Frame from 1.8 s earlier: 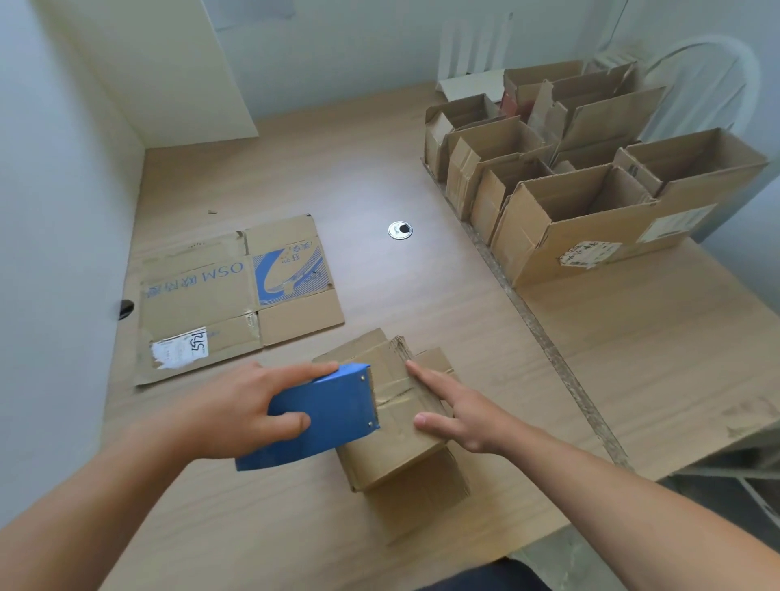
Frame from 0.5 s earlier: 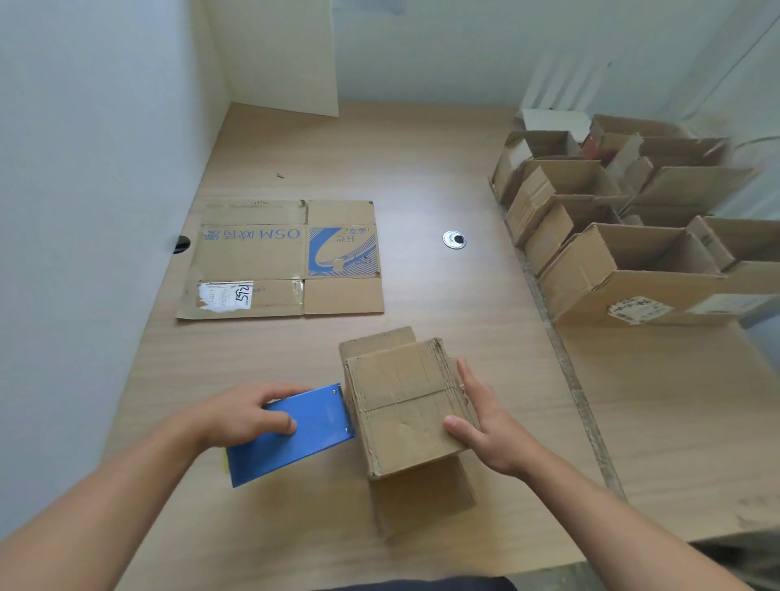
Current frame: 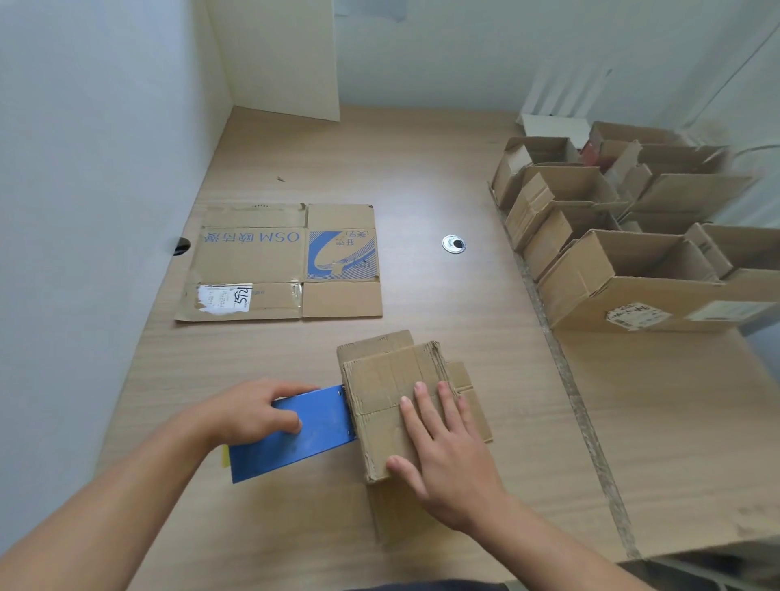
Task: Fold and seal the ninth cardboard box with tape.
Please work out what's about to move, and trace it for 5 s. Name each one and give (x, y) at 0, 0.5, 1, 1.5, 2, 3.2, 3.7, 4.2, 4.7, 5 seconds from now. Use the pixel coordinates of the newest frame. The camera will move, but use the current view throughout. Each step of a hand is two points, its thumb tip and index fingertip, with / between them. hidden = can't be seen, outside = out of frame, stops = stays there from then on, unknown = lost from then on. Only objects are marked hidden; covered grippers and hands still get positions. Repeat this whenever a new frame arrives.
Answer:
blue tape dispenser with tape roll: (290, 433) (316, 451) (334, 442) (283, 450) (292, 413) (347, 388) (369, 387) (362, 423) (344, 427) (334, 428)
small brown cardboard box marked 36: (408, 420) (413, 407) (416, 406) (418, 406) (420, 376) (423, 383) (428, 390) stops
left hand: (296, 426)/(327, 399) (331, 435)/(348, 412) (347, 411)/(337, 408) (296, 421)/(297, 397) (293, 425)/(296, 357) (346, 429)/(371, 389) (364, 417)/(392, 362) (350, 437)/(389, 371) (350, 428)/(383, 383) (344, 428)/(372, 386)
right hand: (392, 454)/(409, 412) (376, 435)/(385, 372) (378, 435)/(387, 372) (382, 429)/(392, 381) (423, 419)/(389, 392) (411, 398)/(394, 386) (423, 355)/(415, 362) (504, 400)/(501, 417) (513, 426)/(504, 425) (504, 427)/(495, 416)

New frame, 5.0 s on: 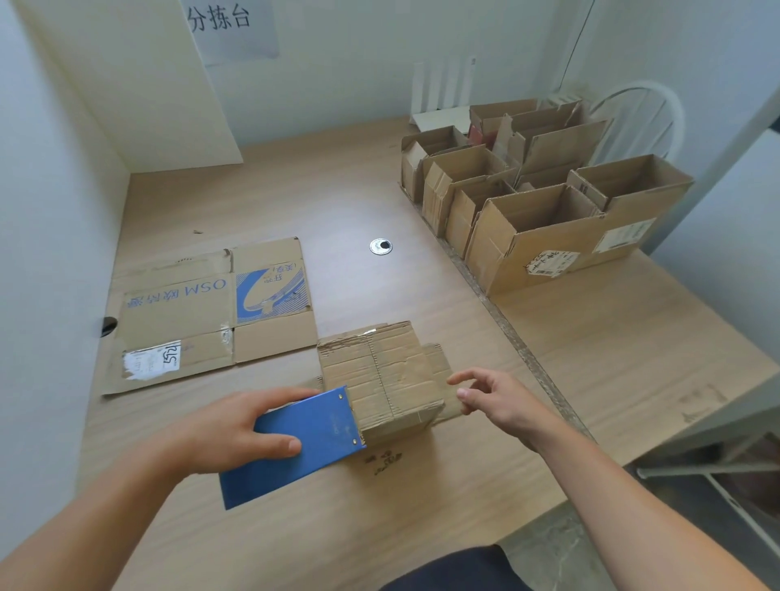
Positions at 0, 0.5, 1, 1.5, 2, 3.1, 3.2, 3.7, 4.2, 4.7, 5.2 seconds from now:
blue tape dispenser with tape roll: (292, 446) (290, 444) (292, 443) (292, 440) (296, 441) (241, 455) (236, 456) (231, 463) (261, 459) (277, 452) (292, 457)
small brown cardboard box marked 36: (381, 383) (381, 383) (381, 383) (381, 383) (368, 378) (362, 375) stops
left hand: (301, 443)/(321, 395) (302, 438)/(317, 400) (305, 435)/(319, 403) (307, 433)/(319, 402) (309, 432)/(320, 401) (250, 451)/(275, 411) (245, 451)/(270, 413) (241, 456)/(269, 427) (276, 449)/(290, 427) (298, 431)/(299, 413) (295, 445)/(292, 415)
right hand: (457, 394)/(447, 387) (449, 398)/(448, 397) (442, 402)/(447, 410) (434, 407)/(435, 415) (422, 408)/(391, 375) (394, 404)/(379, 382) (394, 404)/(379, 383) (393, 405)/(379, 384) (393, 408)/(379, 386) (391, 406)/(380, 388) (388, 413)/(379, 388)

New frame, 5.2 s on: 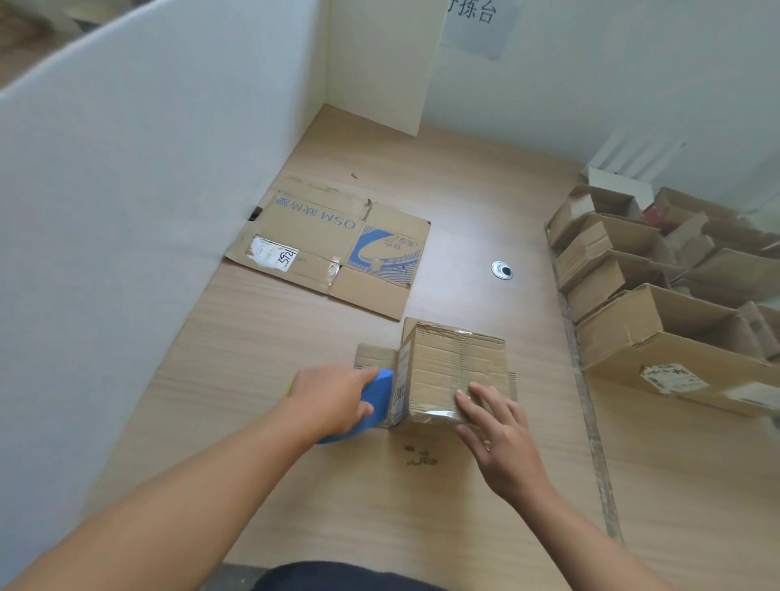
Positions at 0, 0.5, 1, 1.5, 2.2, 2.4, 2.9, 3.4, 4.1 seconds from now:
blue tape dispenser with tape roll: (360, 406) (335, 406) (336, 396) (342, 401) (341, 396) (344, 387) (363, 351) (378, 334) (384, 327)
small brown cardboard box marked 36: (453, 375) (457, 382) (458, 379) (459, 380) (459, 379) (460, 379) (444, 391) (439, 387) (445, 395)
left hand: (368, 398)/(374, 371) (345, 394)/(341, 352) (342, 384)/(337, 341) (343, 401)/(342, 356) (344, 388)/(341, 345) (348, 380)/(344, 335) (367, 344)/(363, 300) (384, 328)/(381, 283) (383, 328)/(383, 282)
right hand: (461, 421)/(458, 395) (419, 418)/(416, 392) (399, 420)/(413, 393) (393, 418)/(416, 395) (420, 407)/(412, 394) (454, 399)/(453, 369) (468, 411)/(463, 379) (445, 384)/(452, 340) (440, 337)/(437, 341)

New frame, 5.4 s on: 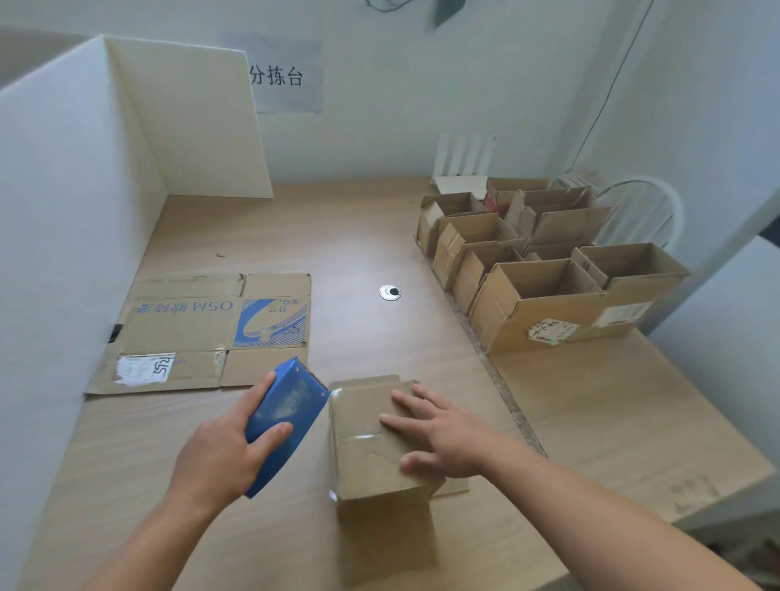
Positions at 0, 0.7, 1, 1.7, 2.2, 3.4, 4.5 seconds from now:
blue tape dispenser with tape roll: (282, 420) (316, 422) (324, 422) (320, 426) (323, 428) (291, 457) (294, 453)
small brown cardboard box marked 36: (384, 451) (381, 436) (368, 433) stops
left hand: (283, 421)/(271, 369) (306, 426)/(291, 373) (313, 425)/(298, 372) (321, 454)/(318, 401) (320, 473)/(335, 424) (304, 450)/(321, 419) (310, 449)/(320, 426)
right hand: (399, 458)/(383, 409) (403, 451)/(384, 404) (378, 458)/(369, 411) (382, 407)/(370, 375) (372, 413)/(356, 412) (429, 418)/(436, 427) (419, 435)/(432, 454)

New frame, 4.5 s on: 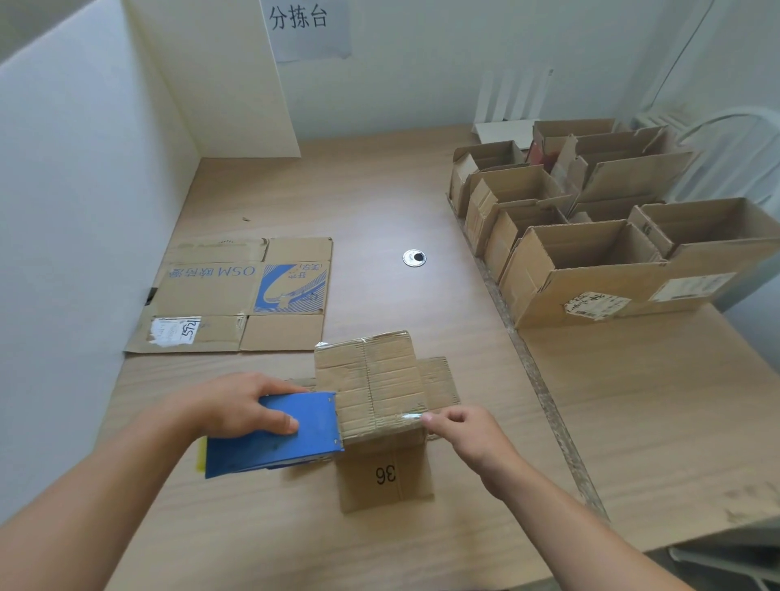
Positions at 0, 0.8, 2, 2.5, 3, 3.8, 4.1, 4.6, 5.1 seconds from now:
blue tape dispenser with tape roll: (272, 434) (270, 443) (263, 448) (260, 437) (222, 459) stops
small brown cardboard box marked 36: (374, 407) (364, 395) (358, 384) (350, 384) (358, 386) (360, 389) (370, 396) (368, 402) (373, 404)
left hand: (299, 427)/(315, 402) (290, 434)/(310, 403) (276, 432)/(284, 414) (275, 428)/(264, 399) (255, 461)/(230, 416) (322, 432)/(335, 412) (318, 435)/(336, 414) (333, 419)/(321, 399) (325, 420)/(312, 397)
right hand: (422, 416)/(433, 438) (369, 427)/(354, 401) (363, 414)/(354, 392) (360, 412)/(345, 386) (394, 412)/(382, 380) (408, 412)/(386, 401) (375, 365)/(363, 336) (320, 347)/(318, 342) (350, 332)/(355, 343)

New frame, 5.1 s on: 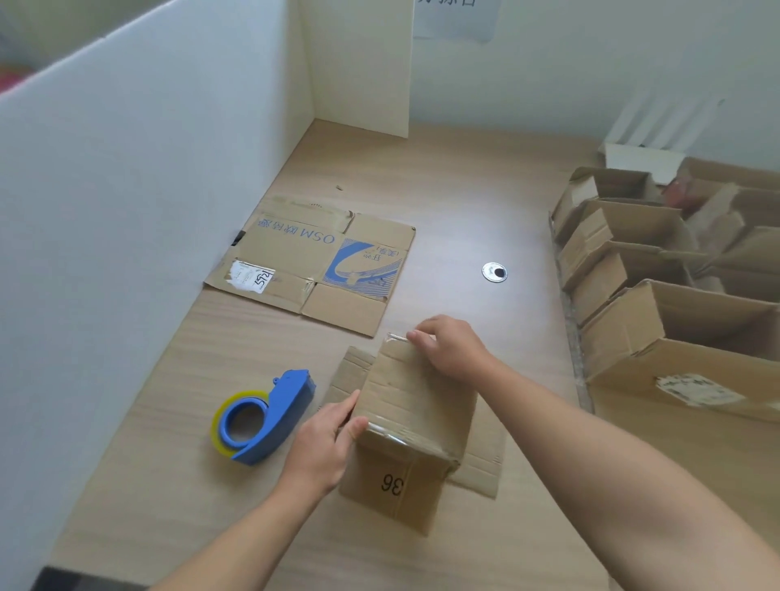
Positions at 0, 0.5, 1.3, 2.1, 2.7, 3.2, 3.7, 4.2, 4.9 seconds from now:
small brown cardboard box marked 36: (414, 414) (419, 420) (417, 447) (417, 444) (442, 429) (433, 392) (444, 381) (445, 405) (437, 425)
left hand: (363, 414)/(357, 386) (367, 426)/(369, 391) (398, 427)/(361, 383) (378, 415)/(375, 383) (407, 376)/(397, 322) (397, 369)/(411, 331) (418, 369)/(396, 307) (391, 439)/(389, 382) (405, 438)/(390, 382)
right hand: (412, 333)/(412, 345) (471, 380)/(472, 369) (429, 420)/(459, 385) (449, 403)/(454, 396) (485, 386)/(503, 349) (477, 397)/(497, 363) (515, 369)/(519, 342) (517, 412)/(502, 380) (465, 418)/(500, 376)

